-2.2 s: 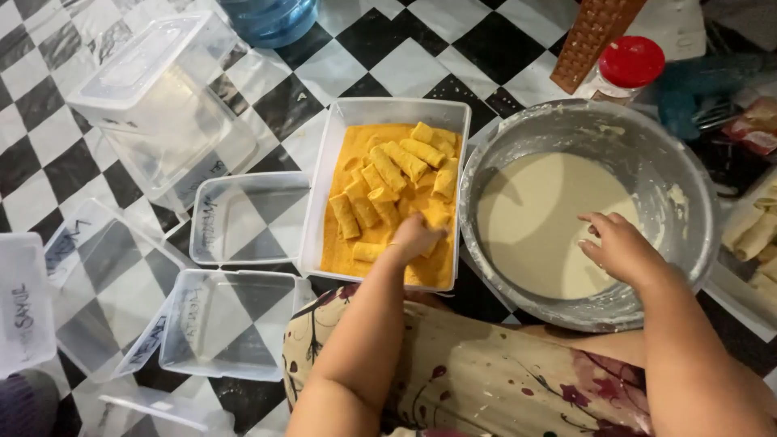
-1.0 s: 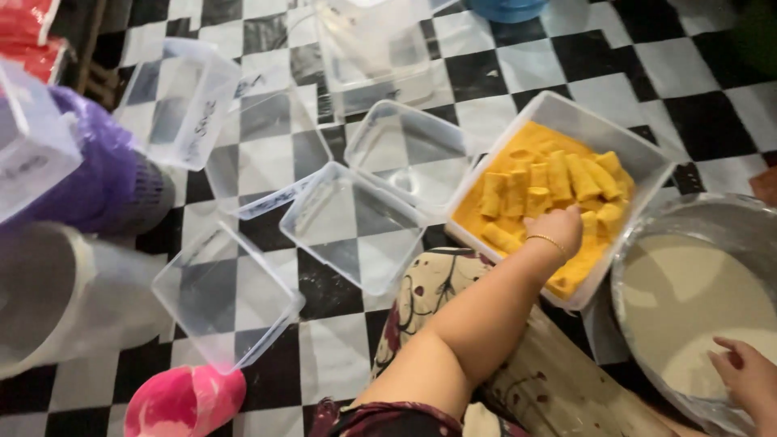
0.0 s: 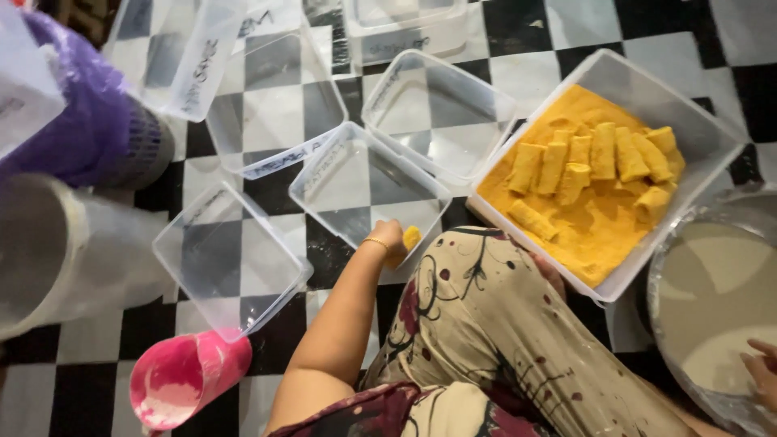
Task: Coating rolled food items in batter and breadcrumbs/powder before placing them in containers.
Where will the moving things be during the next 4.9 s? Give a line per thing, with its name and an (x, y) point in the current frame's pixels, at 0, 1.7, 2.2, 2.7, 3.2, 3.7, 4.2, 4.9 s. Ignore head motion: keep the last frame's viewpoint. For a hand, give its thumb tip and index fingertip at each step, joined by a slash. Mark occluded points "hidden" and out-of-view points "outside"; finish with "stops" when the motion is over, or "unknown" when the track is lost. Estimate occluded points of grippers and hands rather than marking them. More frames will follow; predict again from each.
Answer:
breaded yellow roll: (410, 239) (406, 250) (406, 250) (405, 247) (403, 244) hidden hidden (400, 261)
breaded yellow roll: (532, 220) (535, 244) (436, 165) (429, 209) (427, 221) stops
breaded yellow roll: (524, 168) (524, 168) (524, 168) (524, 168) (524, 168) (524, 168) (543, 180) (385, 231)
left hand: (400, 253)/(394, 241) (547, 222)/(537, 225) (441, 179)/(440, 160) (430, 223)/(425, 207) (398, 231)/(389, 236) (513, 176)/(518, 175) (536, 192)/(535, 176) (388, 237)/(388, 215)
right hand: (745, 355)/(751, 337) (726, 363)/(733, 353) (729, 361)/(737, 348) (729, 360)/(734, 347) (729, 361)/(737, 352) (719, 360)/(722, 353) (720, 361)/(722, 354) (699, 354)/(703, 342)

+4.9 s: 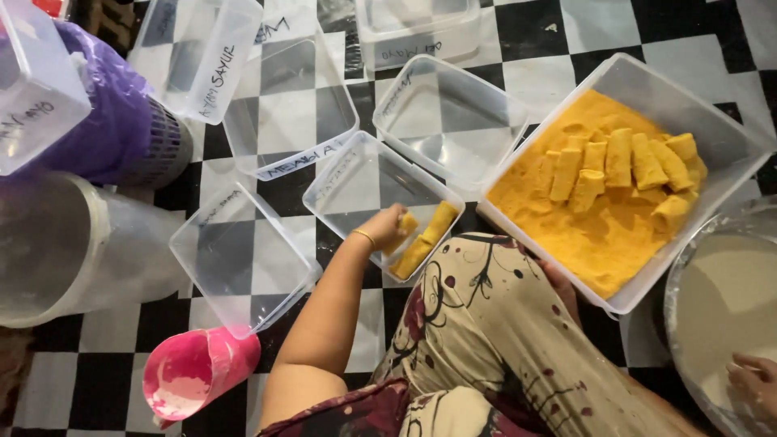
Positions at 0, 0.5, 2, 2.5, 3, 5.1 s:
breaded yellow roll: (403, 229) hidden (408, 249) stops
breaded yellow roll: (566, 174) (566, 174) (386, 237) (391, 241) stops
breaded yellow roll: (586, 191) (586, 191) (586, 191) (586, 191) (586, 161) (379, 229)
left hand: (406, 236)/(406, 213) (427, 221)/(418, 203) (394, 230)/(388, 224) (392, 232)/(389, 227) (599, 176)/(597, 172) (376, 217)/(368, 216)
right hand: (731, 364)/(735, 352) (742, 369)/(749, 360) unknown

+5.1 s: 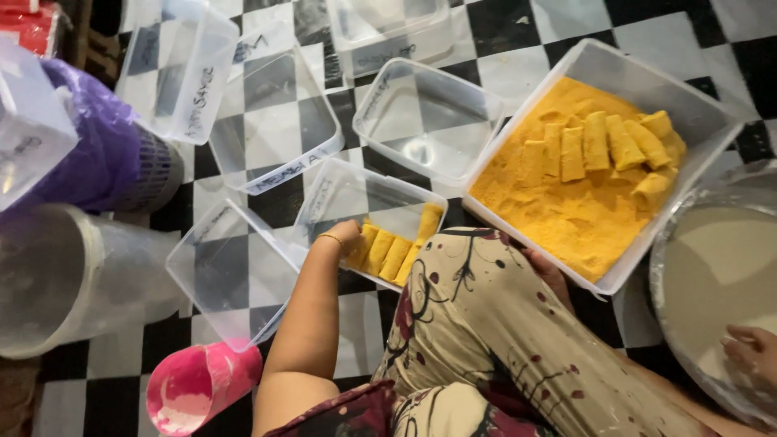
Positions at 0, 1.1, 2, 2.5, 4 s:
breaded yellow roll: (532, 164) (530, 168) (533, 169) (435, 170) (356, 246)
breaded yellow roll: (552, 151) (552, 151) (552, 151) (552, 151) (543, 173)
left hand: (358, 232)/(351, 231) (534, 210)/(543, 165) (546, 184)/(534, 188) (434, 177)/(437, 147) (537, 153)/(533, 164)
right hand: (723, 339)/(734, 328) (716, 347)/(722, 335) (715, 347)/(722, 337) (725, 342)/(736, 329) (706, 352)/(713, 339)

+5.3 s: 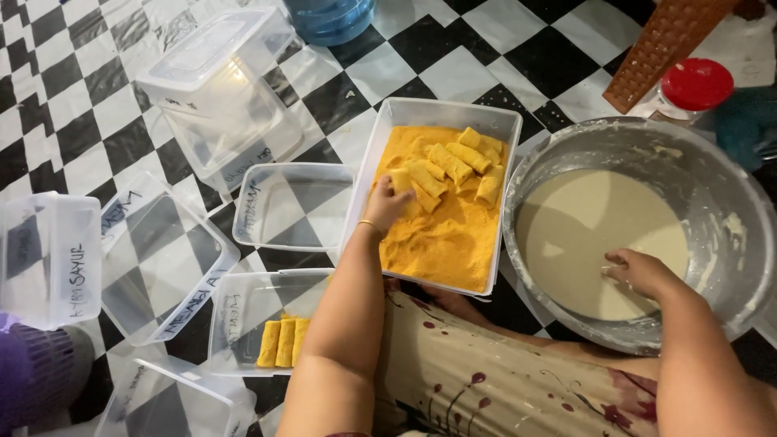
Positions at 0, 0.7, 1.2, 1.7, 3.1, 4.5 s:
breaded yellow roll: (399, 185) (274, 234) (257, 309) (264, 318) (257, 350) (257, 350)
left hand: (410, 195)/(403, 179) (285, 240)/(279, 216) (267, 316)/(257, 301) (267, 329)/(253, 325) (417, 195)/(410, 193) (408, 204)/(406, 192)

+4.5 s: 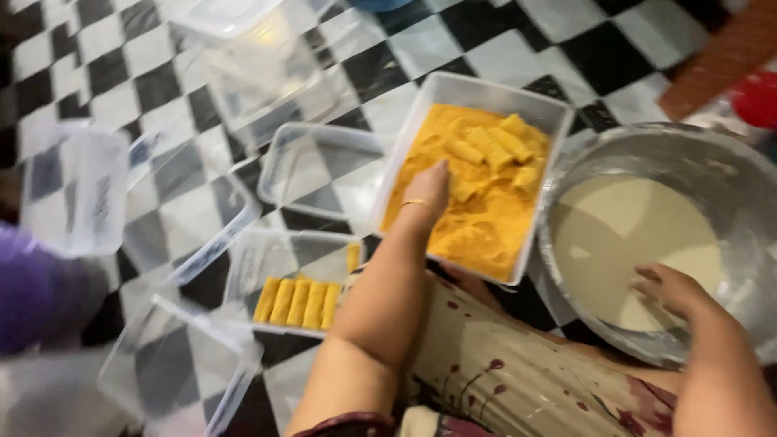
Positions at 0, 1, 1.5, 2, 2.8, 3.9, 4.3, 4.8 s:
breaded yellow roll: (266, 300) (268, 276) (266, 270) (263, 270) (261, 270) (270, 273) (252, 292) (252, 292)
left hand: (444, 183)/(444, 171) (263, 274)/(252, 263) (267, 272)/(253, 268) (267, 270)/(256, 270) (257, 277)/(250, 269) (279, 263)/(267, 269) (433, 154)/(437, 157) (466, 182)/(453, 172)

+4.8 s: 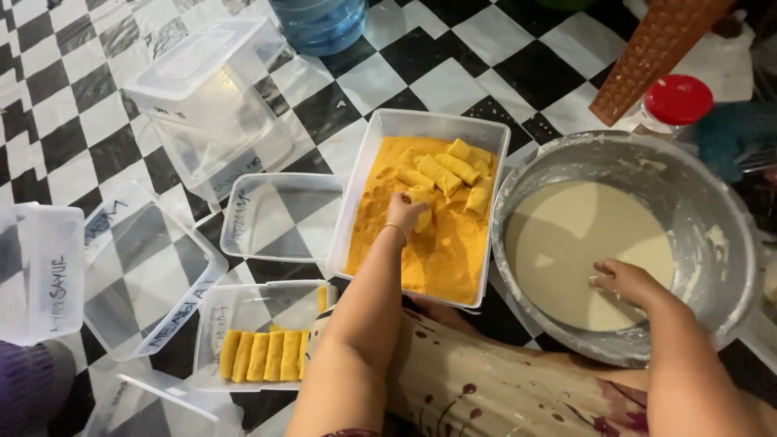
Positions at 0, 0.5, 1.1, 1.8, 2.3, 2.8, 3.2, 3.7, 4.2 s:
breaded yellow roll: (420, 206) (423, 188) (289, 286) (315, 288) (314, 289) (315, 304) (315, 304) (315, 304) hidden
breaded yellow roll: (414, 178) (414, 178) (414, 178) (414, 178) (414, 178) (414, 178) (407, 165) (409, 206) (400, 195)
left hand: (426, 205)/(413, 197) (421, 207)/(421, 182) (287, 281)/(268, 273) (307, 282)/(303, 273) (305, 282)/(306, 275) (323, 244)/(318, 245) (415, 167)/(406, 154) (414, 214)/(404, 208) (402, 212)/(400, 187)
right hand: (594, 282)/(599, 268) (596, 286)/(600, 273) (610, 271)/(617, 263) (613, 279)/(617, 270) (601, 278)/(609, 267) (596, 287)/(600, 273) stops

